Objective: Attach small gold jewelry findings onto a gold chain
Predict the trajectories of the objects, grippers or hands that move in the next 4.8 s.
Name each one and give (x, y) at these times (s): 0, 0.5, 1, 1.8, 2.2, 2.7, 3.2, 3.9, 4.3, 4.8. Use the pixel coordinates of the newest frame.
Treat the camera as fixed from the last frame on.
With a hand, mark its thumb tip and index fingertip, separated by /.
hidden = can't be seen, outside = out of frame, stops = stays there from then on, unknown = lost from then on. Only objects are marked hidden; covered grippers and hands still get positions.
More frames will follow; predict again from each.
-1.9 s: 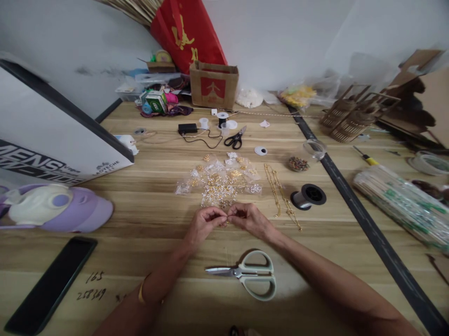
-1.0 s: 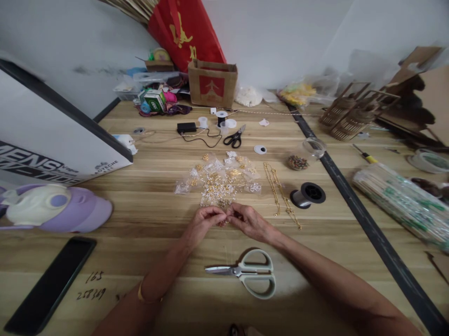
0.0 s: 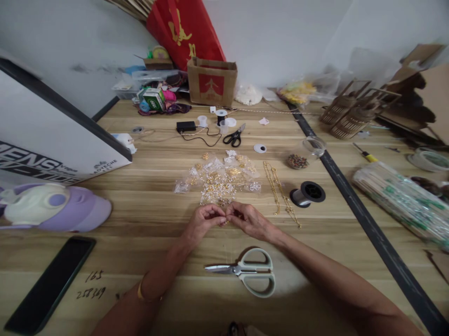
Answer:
left hand: (228, 220)/(225, 218) (225, 218)/(224, 214) (224, 219)/(226, 218) (225, 220)/(224, 218) (229, 218)/(224, 216) (229, 217)/(226, 219) (229, 216)/(225, 221) (220, 210)/(216, 214) (219, 208)/(217, 212) (222, 212)/(222, 215)

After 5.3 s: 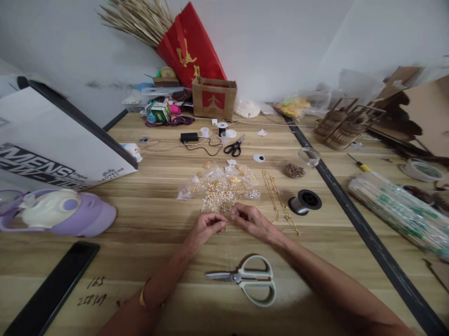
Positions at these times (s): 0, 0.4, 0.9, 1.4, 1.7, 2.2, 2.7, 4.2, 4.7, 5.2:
large scissors with pale green handles: (242, 278) (242, 278) (242, 278) (242, 278) (242, 278) (241, 281) (251, 261) (244, 238) (236, 223) (232, 225)
left hand: (228, 224)/(227, 223) (228, 225)/(226, 228) (229, 229)/(229, 232) (228, 222)/(225, 218) (225, 218)/(222, 217) (218, 216)/(218, 215) (216, 215)/(214, 213) (222, 220)/(219, 219) (228, 231)/(229, 233) (228, 235)/(232, 235)
right hand: (231, 217)/(234, 222) (228, 219)/(232, 223) (229, 222)/(231, 226) (234, 211)/(237, 215) (251, 234)/(246, 227) (256, 293)/(237, 276) (251, 288)/(241, 257) (237, 246)/(235, 231) (227, 230)/(230, 216) (231, 229)/(227, 220)

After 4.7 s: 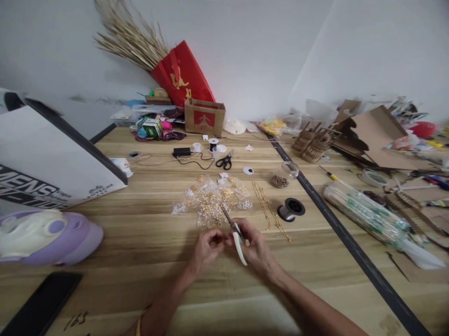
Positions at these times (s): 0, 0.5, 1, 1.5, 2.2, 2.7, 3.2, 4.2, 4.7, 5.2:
large scissors with pale green handles: (235, 233) (230, 236) (231, 238) (241, 233) (240, 232) (237, 241) (236, 242) (229, 282) stops
thin gold chain with findings: (227, 238) (225, 242) (226, 243) (230, 244) (221, 238) (215, 238) (218, 239) (225, 239) (226, 235) (228, 236)
left hand: (228, 242)/(228, 244) (227, 247)/(231, 246) (229, 246)/(233, 244) (229, 243)/(229, 244) (222, 234)/(221, 236) (219, 232)/(217, 232) (220, 234)/(219, 236) (226, 235)/(223, 231) (224, 234)/(223, 231) (224, 240)/(220, 239)
right hand: (228, 241)/(229, 227) (230, 240)/(226, 231) (234, 243)/(227, 231) (231, 239)/(233, 225) (232, 239)/(233, 227) (232, 252)/(231, 240) (230, 252)/(229, 242) (237, 282)/(230, 257) (232, 246)/(229, 246) (239, 232)/(234, 236)

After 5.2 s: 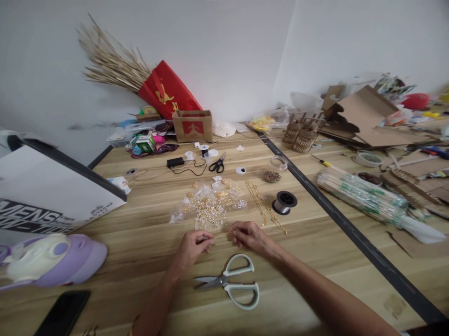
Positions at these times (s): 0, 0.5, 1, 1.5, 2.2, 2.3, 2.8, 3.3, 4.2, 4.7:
left hand: (217, 241)/(214, 241) (209, 242)/(211, 244) (209, 244)/(211, 246) (206, 246)/(208, 249) (204, 246)/(206, 249) stops
right hand: (231, 232)/(229, 237) (233, 231)/(233, 237) (234, 235)/(237, 238) (238, 236)/(237, 239) (240, 233)/(241, 235) (241, 232)/(241, 235) (243, 231)/(242, 234) (241, 232)/(241, 233) (243, 229)/(244, 232) (242, 228)/(239, 232)

